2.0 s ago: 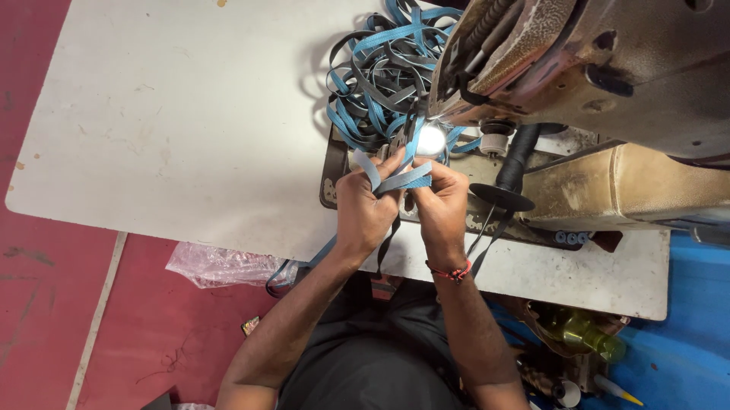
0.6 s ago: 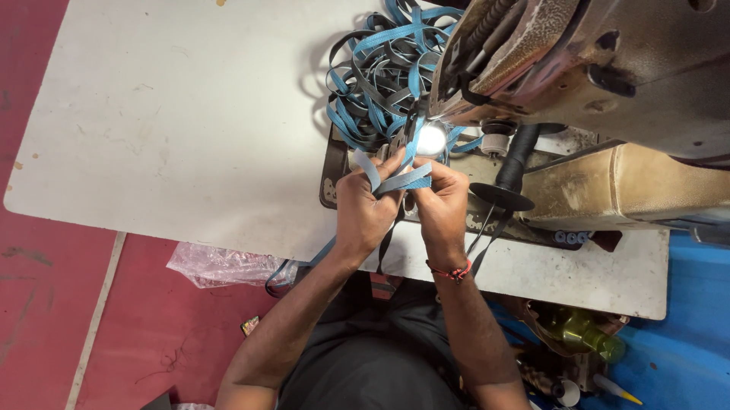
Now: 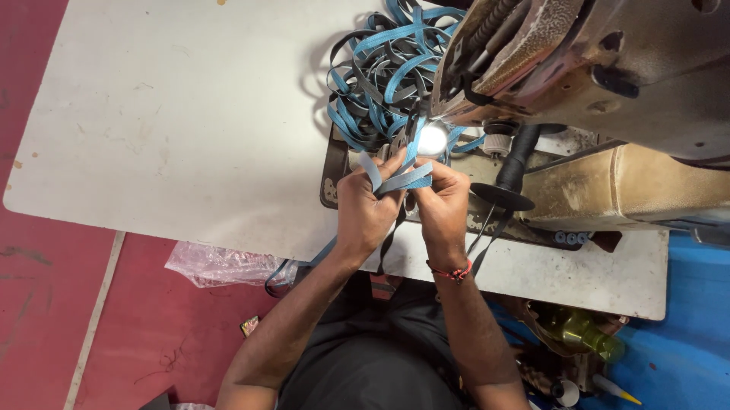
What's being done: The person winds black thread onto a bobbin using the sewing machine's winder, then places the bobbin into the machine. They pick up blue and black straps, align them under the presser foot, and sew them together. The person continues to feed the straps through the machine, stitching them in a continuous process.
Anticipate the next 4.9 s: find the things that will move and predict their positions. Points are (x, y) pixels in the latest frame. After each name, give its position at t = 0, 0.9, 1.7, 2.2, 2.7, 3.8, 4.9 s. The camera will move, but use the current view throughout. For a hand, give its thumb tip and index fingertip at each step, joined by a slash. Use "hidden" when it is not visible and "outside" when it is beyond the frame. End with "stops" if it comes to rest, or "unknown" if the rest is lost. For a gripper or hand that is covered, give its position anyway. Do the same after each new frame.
bunch of blue-grey straps: (382, 182) (381, 179) (365, 190) (361, 191) (204, 153) (359, 182) (380, 167)
blue strap: (412, 150) (411, 148) (420, 125) (420, 125) (420, 125) (420, 125) hidden
blue strap: hidden hidden (382, 184) (382, 209) (346, 242) (396, 188) (410, 170)
left hand: (406, 180)/(407, 145) (406, 174)/(406, 144) (374, 195)/(391, 201) (376, 194)/(395, 214) (209, 142)/(241, 132) (400, 184)/(399, 187) (409, 151)/(406, 161)
right hand: (411, 168)/(399, 163) (410, 168)/(398, 175) (414, 194)/(418, 177) (402, 201)/(400, 193) (427, 206)/(418, 202) (429, 175)/(421, 167) (406, 171)/(393, 171)

